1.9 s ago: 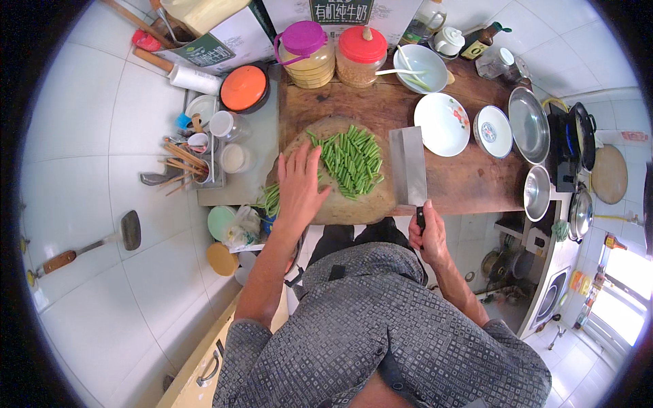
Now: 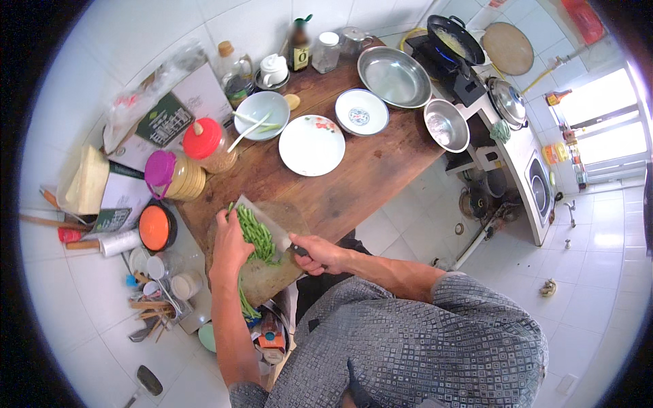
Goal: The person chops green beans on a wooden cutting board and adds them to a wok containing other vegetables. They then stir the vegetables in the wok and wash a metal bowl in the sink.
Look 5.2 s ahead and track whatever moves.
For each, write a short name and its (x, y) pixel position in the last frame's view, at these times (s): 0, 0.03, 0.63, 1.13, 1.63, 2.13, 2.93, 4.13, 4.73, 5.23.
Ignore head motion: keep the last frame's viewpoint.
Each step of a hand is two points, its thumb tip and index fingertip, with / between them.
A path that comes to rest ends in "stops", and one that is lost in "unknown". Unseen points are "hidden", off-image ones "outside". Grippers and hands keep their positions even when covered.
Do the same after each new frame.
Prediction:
cleaver with black handle: (267, 226) (267, 226) (365, 160) (460, 131) (463, 137) (437, 151) (310, 224) (288, 270) (293, 245) (268, 248)
small steel bowl: (446, 125) (446, 125) (446, 125) (446, 125) (433, 135) (406, 150) stops
bunch of long green beans: (245, 298) (245, 298) (245, 298) (245, 298) (245, 298) (245, 298) (232, 277) (239, 279) stops
pile of chopped green beans: (256, 236) (255, 234) (344, 154) (453, 123) (402, 151) stops
left hand: (249, 246)/(233, 212) (249, 247)/(232, 213) (333, 162)/(335, 127) (438, 130)/(444, 110) (417, 159)/(418, 155) (386, 176)/(388, 173) (242, 278)/(214, 264) (239, 250)/(226, 244) (247, 255)/(231, 245) (241, 256)/(223, 247)
right hand: (291, 236)/(294, 255) (291, 236)/(294, 255) (382, 170)/(386, 195) (467, 146)/(461, 157) (471, 156)/(460, 163) (451, 170)/(437, 176) (349, 229)/(361, 248) (325, 271)/(325, 275) (328, 252)/(330, 260) (303, 256)/(304, 256)

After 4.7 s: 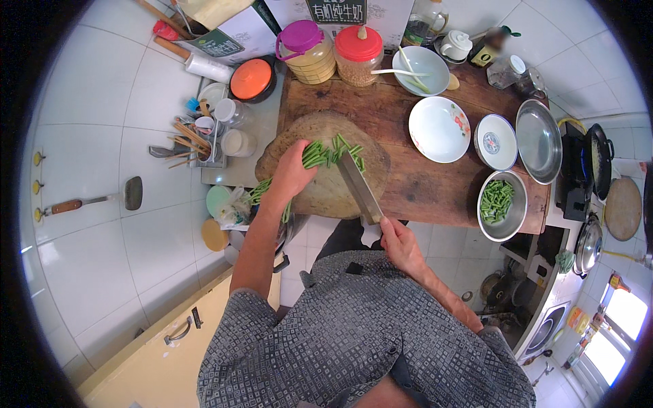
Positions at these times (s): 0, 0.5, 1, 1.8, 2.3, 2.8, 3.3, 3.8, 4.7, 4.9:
cleaver with black handle: (360, 190) (340, 174) (336, 166) (348, 183) (349, 176) (314, 162) (307, 148) (326, 147) (314, 147) (308, 136)
bunch of long green beans: (293, 173) (288, 176) (288, 173) (290, 175) (287, 176) (283, 181) stops
left hand: (314, 164)/(309, 145) (309, 160)/(300, 141) (306, 156)/(295, 140) (315, 161)/(302, 142) (311, 167)/(295, 161) (311, 178)/(300, 168) (311, 180)/(304, 170) (321, 178)/(314, 167) (317, 181)/(311, 171) (317, 181)/(310, 171)
right hand: (383, 221)/(377, 228) (363, 206)/(362, 206) (355, 202)/(355, 199) (370, 214)/(364, 230) (370, 214)/(366, 220) (342, 194)/(344, 186) (329, 181)/(332, 180) (344, 179)/(343, 179) (336, 181)/(339, 177) (329, 170)/(331, 167)

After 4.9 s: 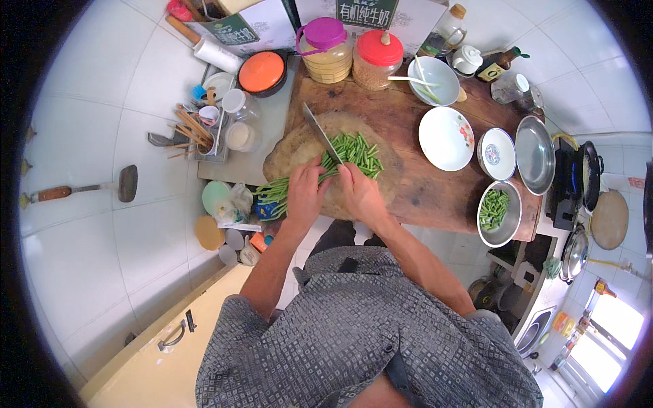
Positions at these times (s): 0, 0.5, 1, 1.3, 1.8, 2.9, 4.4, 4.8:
cleaver with black handle: (322, 136) (333, 154) (319, 149) (323, 139) (331, 167) (329, 159) (401, 168) (384, 162)
bunch of long green beans: (292, 184) (293, 182) (289, 188) (291, 189) (290, 189) (292, 190) (297, 184) (301, 195)
left hand: (327, 181)/(321, 171) (325, 179)/(311, 160) (320, 182)/(312, 167) (325, 187)/(318, 173) (329, 190)/(315, 172) (314, 182)/(312, 165) (308, 162)/(303, 138) (324, 168)/(327, 127)
right hand: (343, 171)/(343, 169) (360, 190)/(358, 186) (344, 181)/(344, 178) (344, 172)/(342, 171) (362, 201)/(359, 195) (350, 192)/(350, 194) (420, 198)/(411, 219) (404, 188)/(397, 211)

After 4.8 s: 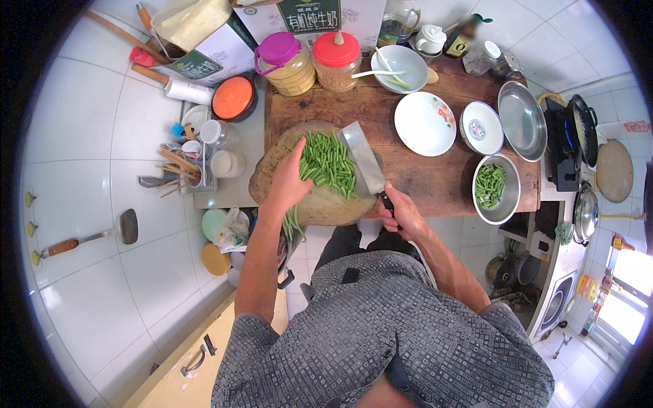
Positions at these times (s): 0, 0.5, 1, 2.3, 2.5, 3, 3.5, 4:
cleaver with black handle: (363, 161) (349, 162) (346, 162) (502, 194) (507, 198) (510, 200) (492, 188) (316, 213)
bunch of long green beans: (290, 209) (295, 207) (293, 208) (449, 192) (456, 195) (477, 187) (456, 187) (251, 223)
pile of chopped green beans: (329, 163) (327, 165) (326, 165) (491, 181) stops
left hand: (307, 178)/(302, 139) (315, 177)/(312, 135) (313, 175)/(308, 135) (478, 177)/(491, 152) (482, 183)/(492, 161) (496, 178)/(495, 166) (471, 156)/(466, 142) (261, 184)/(254, 172)
right hand: (389, 183)/(386, 208) (372, 183)/(369, 203) (370, 178)/(377, 207) (508, 214)/(501, 239) (509, 220)/(497, 228) (510, 228)/(499, 232) (502, 217)/(494, 231) (352, 226)/(351, 230)

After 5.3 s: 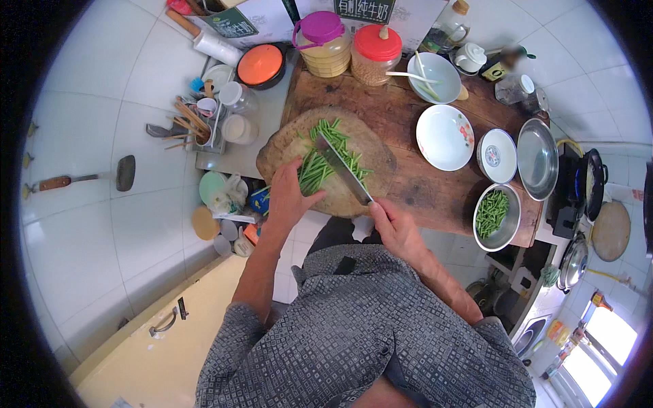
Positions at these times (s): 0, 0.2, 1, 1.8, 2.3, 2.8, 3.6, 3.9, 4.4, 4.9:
cleaver with black handle: (344, 169) (329, 172) (308, 149) (327, 169) (321, 148) (325, 170) (328, 159) (323, 158) (318, 159) (316, 173)
bunch of long green beans: (304, 176) (303, 180) (286, 195) (299, 186) (296, 183) (299, 187) (307, 181) (307, 180) (298, 183) (301, 184)
left hand: (320, 192)/(300, 160) (320, 191)/(305, 170) (318, 186)/(312, 178) (320, 189)/(312, 180) (328, 180)/(317, 170) (318, 189)/(309, 179) (320, 180)/(308, 172) (298, 156)/(294, 149) (265, 159)/(276, 161) (310, 193)/(302, 179)
right hand: (373, 209)/(369, 203) (362, 210)/(359, 202) (333, 183)/(333, 178) (356, 202)/(355, 198) (349, 189)/(349, 180) (354, 201)/(354, 196) (356, 196)/(355, 189) (353, 195)/(351, 189) (352, 200)/(348, 191) (349, 206)/(347, 199)

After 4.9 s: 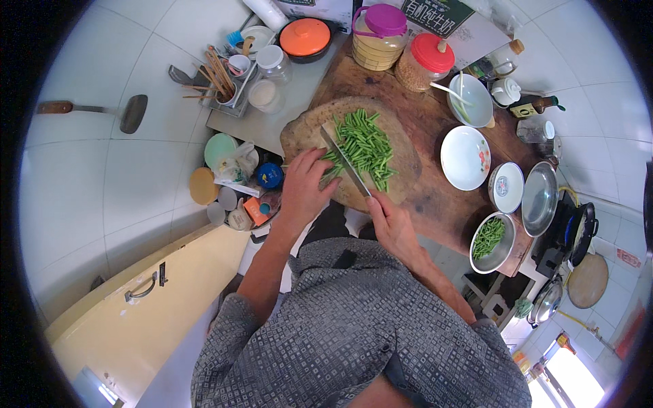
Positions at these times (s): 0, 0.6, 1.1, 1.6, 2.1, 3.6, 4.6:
cleaver with black handle: (345, 162) (327, 141) (342, 154) (323, 141) (335, 159) (332, 148) (342, 180)
left hand: (331, 180)/(329, 165) (335, 180)/(330, 170) (336, 180)/(324, 160) (325, 172)/(322, 162) (324, 181)/(313, 165) (322, 169)/(317, 161) (312, 179)/(312, 174)
right hand: (372, 203)/(369, 195) (351, 177)/(350, 170) (370, 193)/(368, 187) (346, 176)/(346, 173) (365, 195)/(362, 188) (356, 186)/(354, 180) (369, 212)/(366, 206)

